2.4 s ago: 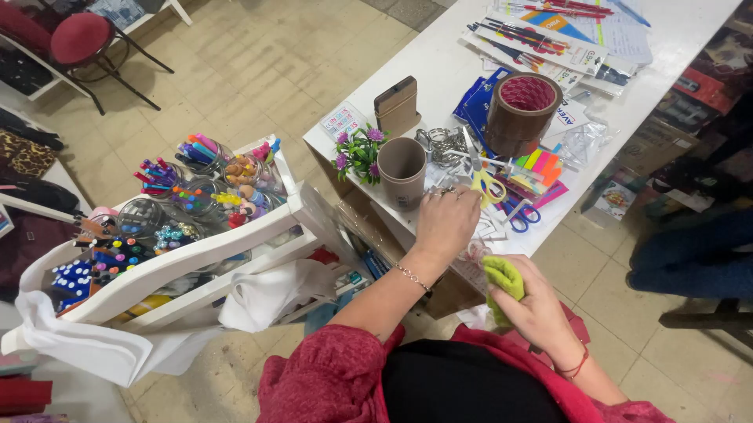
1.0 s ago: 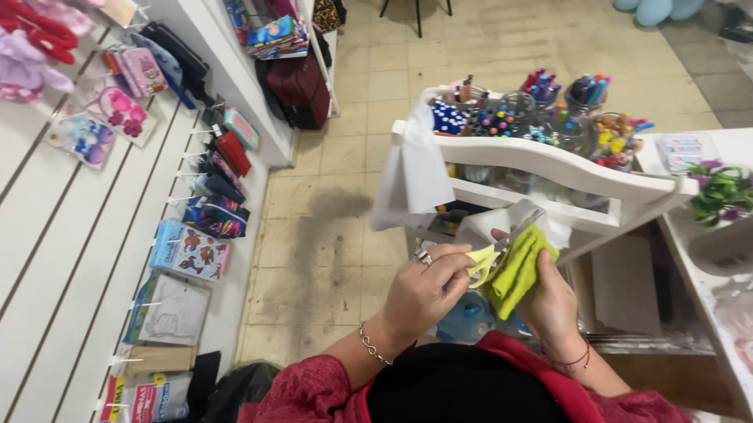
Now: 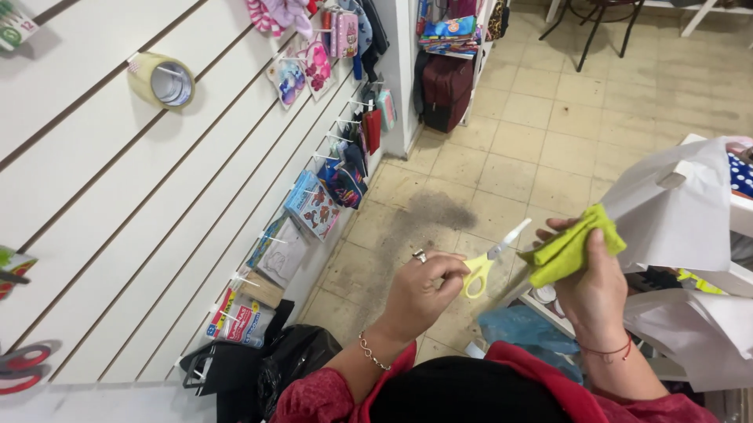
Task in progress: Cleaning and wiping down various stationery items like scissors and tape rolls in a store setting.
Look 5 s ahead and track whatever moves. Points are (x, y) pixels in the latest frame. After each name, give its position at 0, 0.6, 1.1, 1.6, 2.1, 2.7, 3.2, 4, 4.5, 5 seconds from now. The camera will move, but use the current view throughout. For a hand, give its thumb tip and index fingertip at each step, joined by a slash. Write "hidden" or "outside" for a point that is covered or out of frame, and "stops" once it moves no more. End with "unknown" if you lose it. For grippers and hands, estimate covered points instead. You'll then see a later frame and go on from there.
lime green cloth: (572, 247) (503, 290) (513, 297) (496, 321) (510, 302) (573, 306) (616, 346) (519, 330) (386, 302) (284, 318)
pale yellow scissors: (488, 261) (493, 253) (501, 251) (475, 265) (489, 301) (540, 332) (576, 302) (519, 381) (367, 352) (219, 320)
left hand: (462, 276)/(465, 272) (462, 271)/(468, 270) (476, 262)/(495, 255) (464, 252)/(492, 261) (485, 277)/(501, 304) (540, 302)/(542, 335) (538, 288)/(564, 286) (494, 335)/(523, 330) (364, 320)/(375, 300) (239, 328)/(213, 302)
right hand: (599, 231)/(569, 220) (498, 290)/(496, 267) (510, 284)/(503, 295) (488, 309)/(488, 317) (489, 291)/(489, 256) (559, 293)/(559, 261) (588, 348)/(595, 330) (503, 355)/(494, 297) (378, 291)/(357, 273) (280, 330)/(271, 311)

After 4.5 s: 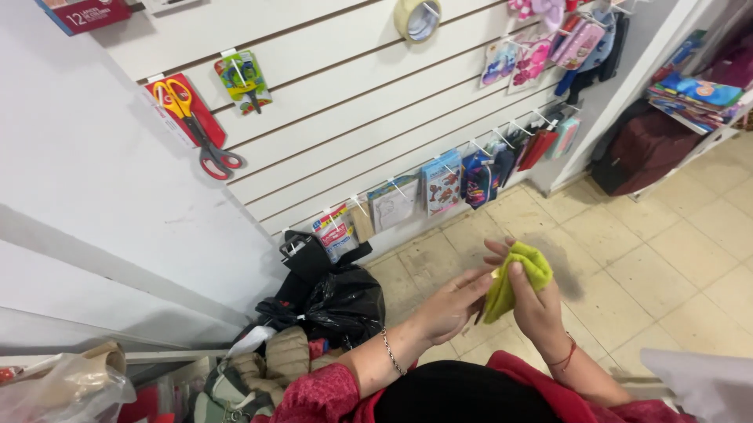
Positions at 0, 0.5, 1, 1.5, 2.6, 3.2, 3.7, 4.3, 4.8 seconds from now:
lime green cloth: (518, 277) (410, 242) (382, 197) (317, 172) (306, 163) (485, 256) outside outside outside
pale yellow scissors: (485, 301) (381, 208) (340, 153) (276, 130) (235, 83) (235, 83) hidden hidden hidden
left hand: (487, 280)/(499, 273) (389, 223)/(377, 194) (331, 163)/(326, 150) (295, 162)/(278, 146) (280, 140)/(280, 132) (494, 208)/(501, 202) outside outside outside
right hand: (519, 263)/(505, 240) (403, 247)/(402, 230) (374, 200)/(371, 193) (310, 171)/(311, 169) (291, 164)/(295, 161) (478, 256)/(480, 245) outside outside outside

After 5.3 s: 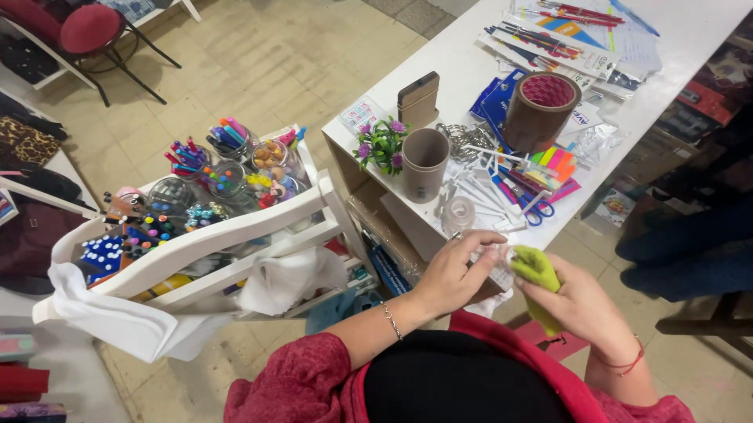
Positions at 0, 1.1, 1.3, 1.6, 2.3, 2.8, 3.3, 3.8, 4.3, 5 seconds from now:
lime green cloth: (538, 282) (605, 237) (554, 271) (484, 287) (288, 373) outside outside outside outside outside
blue scissors: (528, 203) (583, 186) (486, 235) (422, 254) (267, 400) outside outside outside outside outside
left hand: (491, 257)/(501, 241) (500, 242)/(506, 233) (494, 252)/(495, 217) (429, 266)/(435, 251) outside/(253, 421) outside outside outside outside outside
right hand: (524, 288)/(519, 268) (585, 239)/(592, 207) (537, 276)/(532, 227) (472, 300)/(454, 252) (266, 375)/(267, 375) outside outside outside outside outside

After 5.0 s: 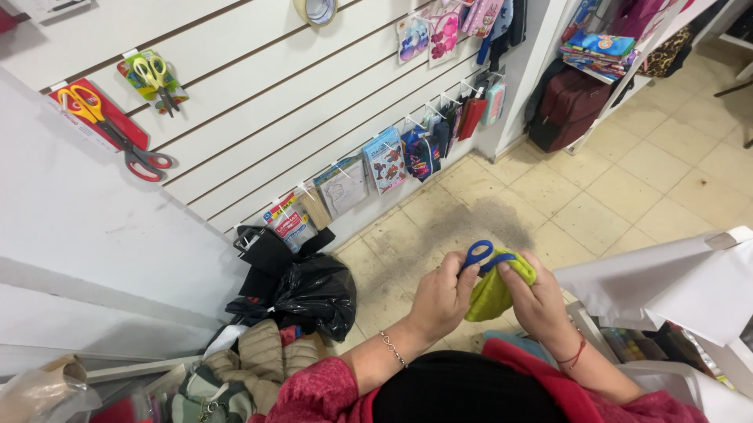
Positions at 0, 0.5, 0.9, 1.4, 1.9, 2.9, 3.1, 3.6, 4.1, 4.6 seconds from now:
lime green cloth: (498, 287) (527, 280) (504, 285) (516, 278) (490, 293) (481, 289) (462, 308) (413, 257) (360, 206) (345, 171)
blue scissors: (482, 258) (473, 248) (489, 268) (490, 257) (479, 244) (437, 285) (455, 288) (385, 255) (332, 227) (319, 167)
left hand: (479, 266)/(473, 268) (469, 248)/(460, 248) (483, 279)/(477, 269) (481, 258)/(463, 214) (469, 243)/(482, 250) (424, 269)/(449, 265) (452, 287)/(466, 298) (381, 262)/(385, 252) (328, 226)/(331, 225) (308, 159)/(311, 161)
right hand: (504, 265)/(496, 265) (511, 265)/(529, 241) (496, 277)/(488, 253) (521, 259)/(525, 241) (498, 267)/(494, 249) (484, 268)/(479, 254) (459, 284)/(447, 256) (421, 217)/(410, 219) (365, 181)/(371, 160) (333, 182)/(336, 177)

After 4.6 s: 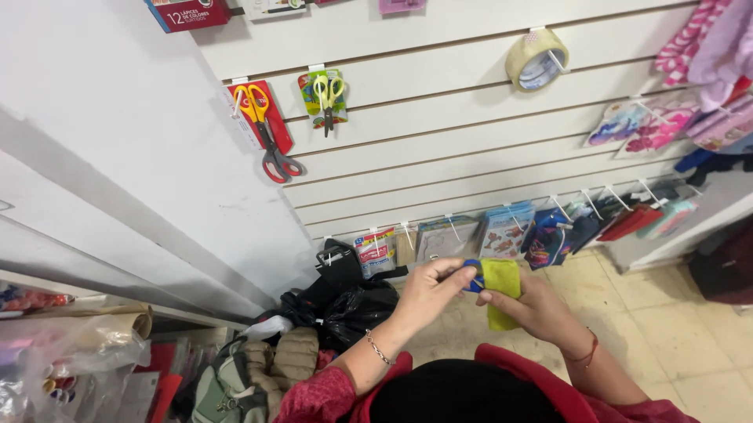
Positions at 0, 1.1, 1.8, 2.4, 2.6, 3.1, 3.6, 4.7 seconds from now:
lime green cloth: (501, 291) (376, 204) (359, 200) (358, 193) (357, 195) (348, 191) stops
pale yellow scissors: (327, 96) (327, 96) (327, 96) (319, 101) (318, 100) (309, 98) (305, 101) (301, 101)
blue scissors: (474, 276) (361, 170) (324, 102) (309, 98) (304, 99) (301, 95) (298, 101) (298, 104)
green scissors package: (322, 98) (322, 98) (322, 98) (314, 100) (310, 100) (306, 99) (300, 101) (297, 100)
white display hook: (321, 86) (321, 86) (321, 86) (310, 98) (307, 98) (303, 99) (299, 106) (298, 107)
left hand: (471, 271)/(469, 268) (339, 170)/(315, 144) (324, 119)/(325, 101) (306, 110)/(310, 96) (304, 108)/(309, 96) (305, 105)/(304, 94) (300, 109)/(297, 99) (300, 114)/(297, 103)
right hand: (482, 300)/(485, 289) (363, 201)/(368, 206) (353, 166)/(353, 178) (345, 179)/(348, 187) (345, 180)/(347, 189) (333, 176)/(340, 190) stops

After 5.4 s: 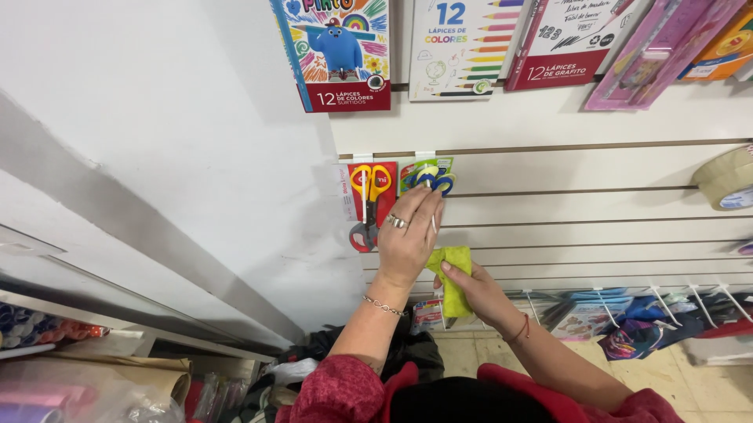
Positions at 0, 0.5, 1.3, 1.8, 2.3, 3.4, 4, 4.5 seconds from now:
lime green cloth: (454, 277) (455, 278) (464, 281) (471, 287) (489, 290) (416, 259) (438, 226) (449, 228)
left hand: (441, 200)/(440, 190) (437, 201)/(444, 181) (433, 222)/(418, 204) (445, 211)/(441, 191) (474, 242)/(473, 229) (388, 264)/(389, 256) (431, 255)/(433, 244) (426, 219)/(427, 190)
right hand: (441, 261)/(440, 274) (443, 259)/(443, 273) (453, 264)/(450, 277) (459, 269)/(456, 282) (481, 275)/(472, 277) (411, 257)/(400, 251) (437, 225)/(423, 215) (444, 229)/(427, 218)

